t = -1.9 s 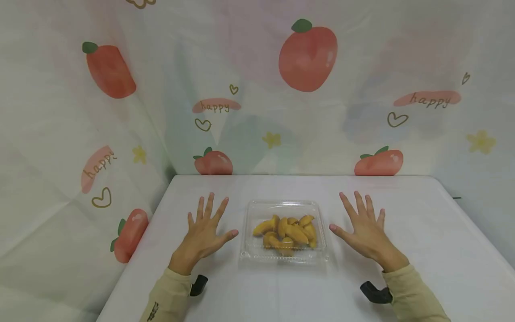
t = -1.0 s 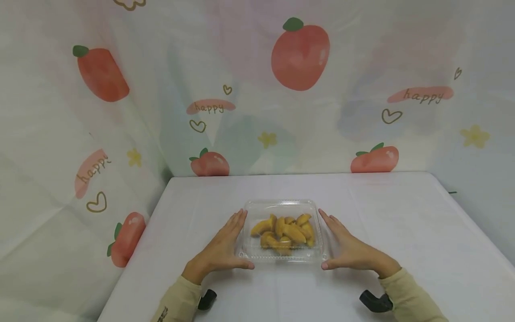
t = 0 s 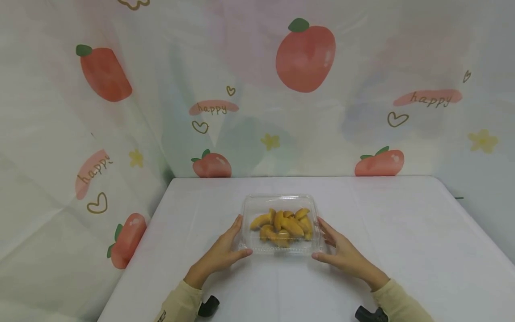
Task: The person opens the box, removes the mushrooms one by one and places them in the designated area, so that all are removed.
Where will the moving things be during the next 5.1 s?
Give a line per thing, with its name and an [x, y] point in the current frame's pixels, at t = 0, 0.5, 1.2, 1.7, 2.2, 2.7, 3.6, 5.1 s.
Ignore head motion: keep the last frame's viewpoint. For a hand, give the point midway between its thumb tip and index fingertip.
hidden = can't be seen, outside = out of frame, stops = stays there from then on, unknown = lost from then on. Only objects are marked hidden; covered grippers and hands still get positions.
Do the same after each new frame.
left hand: [256, 232] [254, 233] [253, 233] [254, 232] [254, 232] [255, 232] [253, 233] [250, 217]
right hand: [323, 234] [323, 234] [321, 233] [323, 232] [321, 233] [324, 230] [324, 234] [329, 216]

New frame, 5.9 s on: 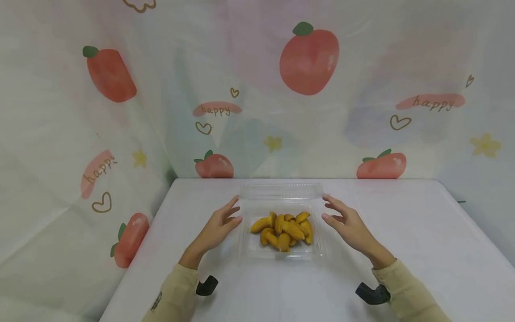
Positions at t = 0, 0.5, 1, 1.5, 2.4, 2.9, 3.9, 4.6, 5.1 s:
left hand: [250, 206] [251, 199] [252, 195] [251, 189] [255, 191] [255, 191] [254, 198] [253, 206] [256, 215]
right hand: [330, 205] [328, 199] [326, 194] [326, 190] [320, 191] [319, 192] [321, 196] [326, 198] [320, 206]

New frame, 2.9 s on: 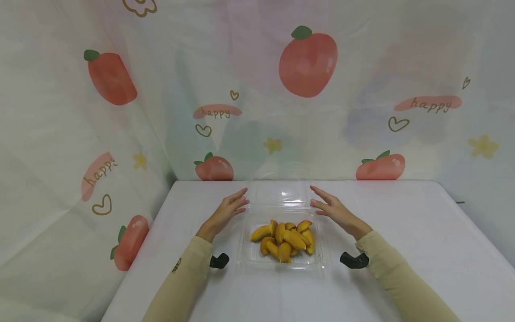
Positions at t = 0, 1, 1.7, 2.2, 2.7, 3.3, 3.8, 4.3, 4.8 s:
left hand: [255, 193] [254, 199] [253, 208] [257, 216] [256, 225] [256, 229] unknown
right hand: [319, 193] [321, 197] [326, 199] [320, 207] [316, 214] [303, 225] [297, 233] [294, 236] [293, 239]

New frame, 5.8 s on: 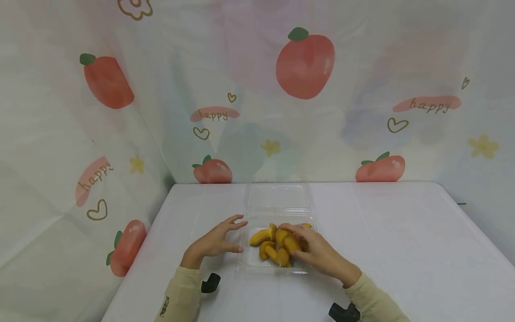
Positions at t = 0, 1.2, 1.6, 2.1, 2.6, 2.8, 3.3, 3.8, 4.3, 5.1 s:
yellow mushroom: [289, 241] [313, 216] [323, 211] [330, 209] [332, 213] [332, 215] [331, 217] [331, 222] stops
right hand: [294, 238] [320, 215] [329, 209] [337, 207] [340, 210] [340, 211] [339, 214] [338, 218] [336, 222] [338, 222]

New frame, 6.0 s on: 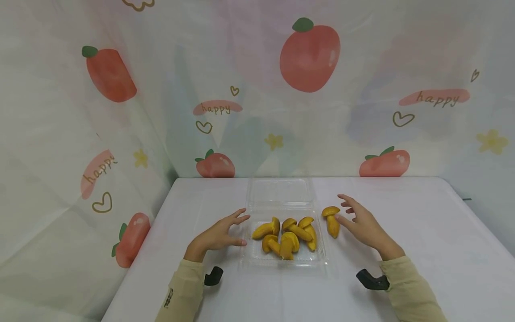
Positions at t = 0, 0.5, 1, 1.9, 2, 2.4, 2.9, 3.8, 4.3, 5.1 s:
yellow mushroom: [288, 245] [288, 245] [288, 245] [288, 245] [288, 245] [288, 246] [290, 243] [288, 232] [296, 224] [313, 214]
right hand: [344, 206] [334, 206] [322, 213] [294, 239] [293, 242] [289, 250] [295, 248] [295, 232] [302, 224] [319, 213]

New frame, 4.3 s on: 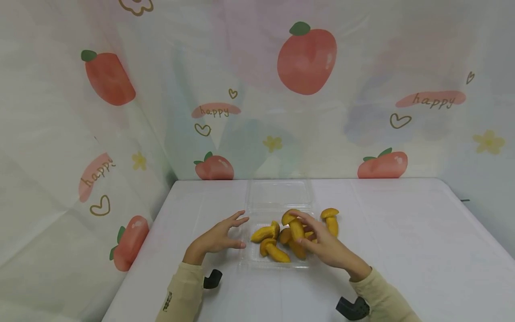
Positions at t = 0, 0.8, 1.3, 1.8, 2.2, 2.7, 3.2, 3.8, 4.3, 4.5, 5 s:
yellow mushroom: [295, 225] [312, 215] [321, 212] [332, 210] [340, 209] [350, 212] [353, 219] [351, 223] stops
right hand: [300, 225] [318, 214] [327, 211] [339, 208] [347, 207] [357, 208] [360, 214] [358, 219] stops

